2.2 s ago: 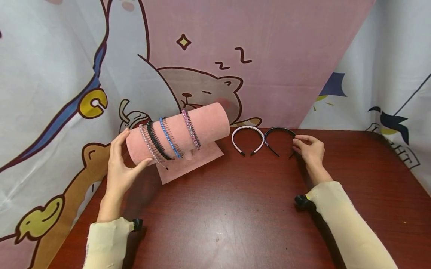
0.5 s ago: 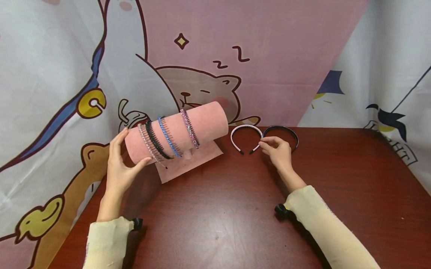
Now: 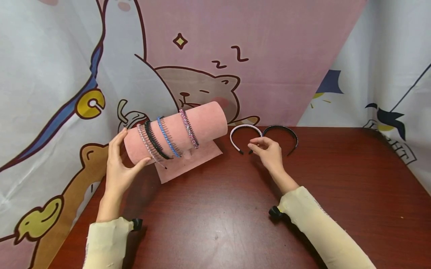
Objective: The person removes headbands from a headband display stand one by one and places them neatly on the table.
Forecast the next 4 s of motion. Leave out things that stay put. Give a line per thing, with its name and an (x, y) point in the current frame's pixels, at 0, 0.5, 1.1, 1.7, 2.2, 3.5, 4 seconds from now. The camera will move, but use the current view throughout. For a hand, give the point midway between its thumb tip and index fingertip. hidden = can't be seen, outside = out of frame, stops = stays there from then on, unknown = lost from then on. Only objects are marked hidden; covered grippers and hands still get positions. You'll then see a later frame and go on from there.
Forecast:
pink-purple rhinestone headband: (189, 128) (189, 128) (189, 128) (189, 128) (189, 128) (197, 125) (198, 125)
right hand: (255, 143) (241, 145) (224, 146) (213, 148) (203, 149) (207, 149) (209, 150)

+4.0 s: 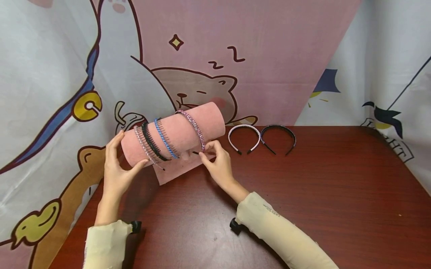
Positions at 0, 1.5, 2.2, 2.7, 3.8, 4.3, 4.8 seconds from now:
pink-purple rhinestone headband: (195, 126) (208, 118) (212, 113) (221, 107) (252, 117) (261, 121) (278, 126)
right hand: (207, 151) (222, 141) (228, 137) (237, 132) (275, 130) (288, 128) (306, 128)

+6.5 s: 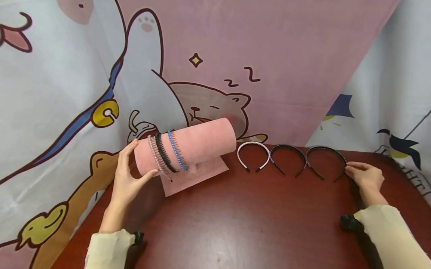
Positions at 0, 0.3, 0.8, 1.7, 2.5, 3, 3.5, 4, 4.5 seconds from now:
blue toothed headband: (176, 150) (176, 150) (176, 150) (176, 150) (192, 143) (213, 133) (226, 125) (243, 122) (278, 130)
right hand: (352, 167) (355, 163) (299, 146) (189, 177) (206, 164) (225, 153) (241, 145) (263, 136) (302, 141)

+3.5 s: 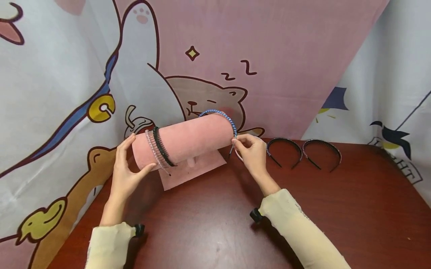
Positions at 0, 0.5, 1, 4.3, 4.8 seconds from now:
blue toothed headband: (223, 119) (240, 116) (274, 124) hidden hidden
right hand: (238, 138) (259, 130) (298, 134) unknown

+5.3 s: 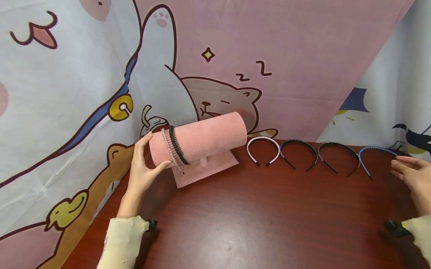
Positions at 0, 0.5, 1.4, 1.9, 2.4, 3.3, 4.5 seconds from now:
right hand: (399, 159) (382, 159) (335, 151) (305, 143) (279, 140) (250, 143) (206, 168)

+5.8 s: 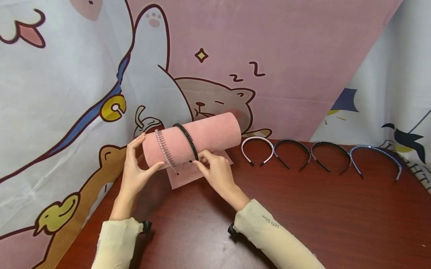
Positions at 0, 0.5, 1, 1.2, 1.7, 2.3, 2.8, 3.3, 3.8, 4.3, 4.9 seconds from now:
black toothed headband: (190, 140) (200, 135) (212, 129) (215, 128) (217, 124) (220, 119) (222, 117) (223, 115) (223, 114) (224, 112) (223, 109)
right hand: (200, 161) (212, 155) (223, 151) (226, 147) (230, 138) (237, 133) (240, 129) (241, 127) (241, 125) (244, 123) (248, 124)

